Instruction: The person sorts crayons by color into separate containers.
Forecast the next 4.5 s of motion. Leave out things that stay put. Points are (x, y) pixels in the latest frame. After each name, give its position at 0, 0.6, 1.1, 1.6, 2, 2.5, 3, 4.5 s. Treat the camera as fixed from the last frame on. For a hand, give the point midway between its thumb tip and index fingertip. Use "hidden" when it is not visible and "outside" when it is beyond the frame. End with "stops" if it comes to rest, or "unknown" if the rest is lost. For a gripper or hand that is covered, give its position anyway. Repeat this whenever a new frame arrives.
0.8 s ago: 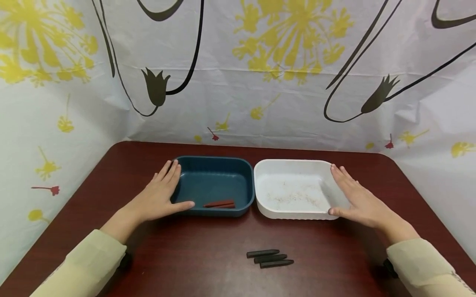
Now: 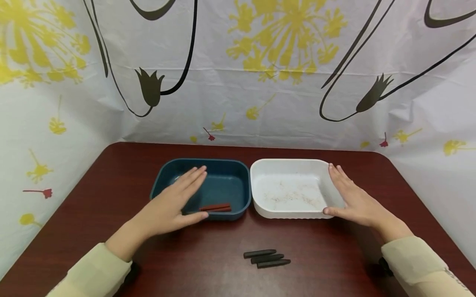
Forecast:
black crayon: (260, 252) (260, 252) (260, 252) (264, 250) (263, 251) (260, 250) (269, 239) (291, 182)
left hand: (211, 194) (255, 220) (267, 245) (261, 253) (257, 253) (252, 250) (261, 238) (285, 183)

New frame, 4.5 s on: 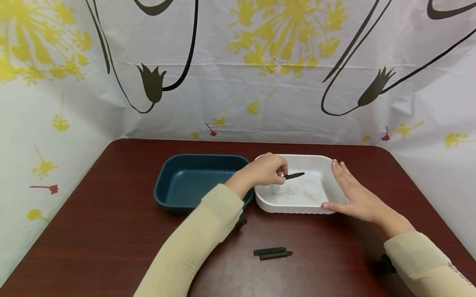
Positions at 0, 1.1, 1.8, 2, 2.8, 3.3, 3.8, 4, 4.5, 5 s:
black crayon: (293, 176) (290, 193) stops
black crayon: (269, 251) (269, 251) (269, 251) (269, 251) (269, 251) (274, 250) (276, 251) (276, 247) (286, 232) (290, 207)
left hand: (287, 178) (290, 181) (293, 204) (293, 218) (279, 248) (269, 253) (269, 250) (269, 246) (276, 231) (281, 208)

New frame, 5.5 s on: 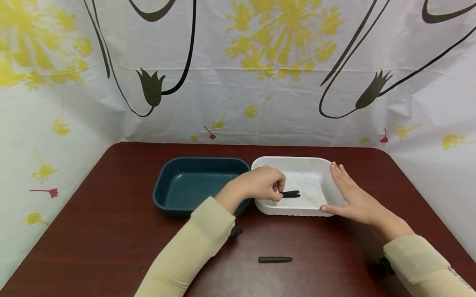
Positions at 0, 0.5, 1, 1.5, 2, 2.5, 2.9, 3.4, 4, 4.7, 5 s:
black crayon: (289, 192) (284, 187) (274, 180) stops
black crayon: (275, 259) (275, 259) (275, 259) (275, 259) (275, 259) (275, 259) (275, 259) (280, 259) (279, 259) (281, 252) (283, 239)
left hand: (283, 195) (278, 189) (281, 186) (280, 193) (280, 214) (281, 240) (279, 254) (274, 261) (271, 260) (272, 253) (275, 242)

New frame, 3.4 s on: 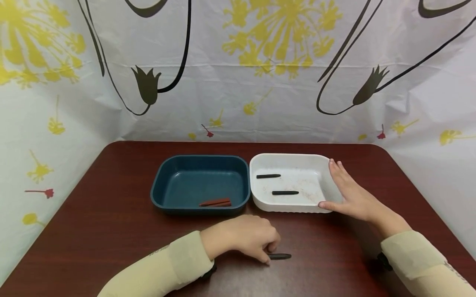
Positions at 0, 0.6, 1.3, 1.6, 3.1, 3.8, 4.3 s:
black crayon: (278, 257) (277, 256) (280, 249) (281, 237) (282, 183) (265, 185) (265, 185)
left hand: (272, 259) (270, 258) (271, 250) (273, 239) (279, 188) (275, 186) (262, 187)

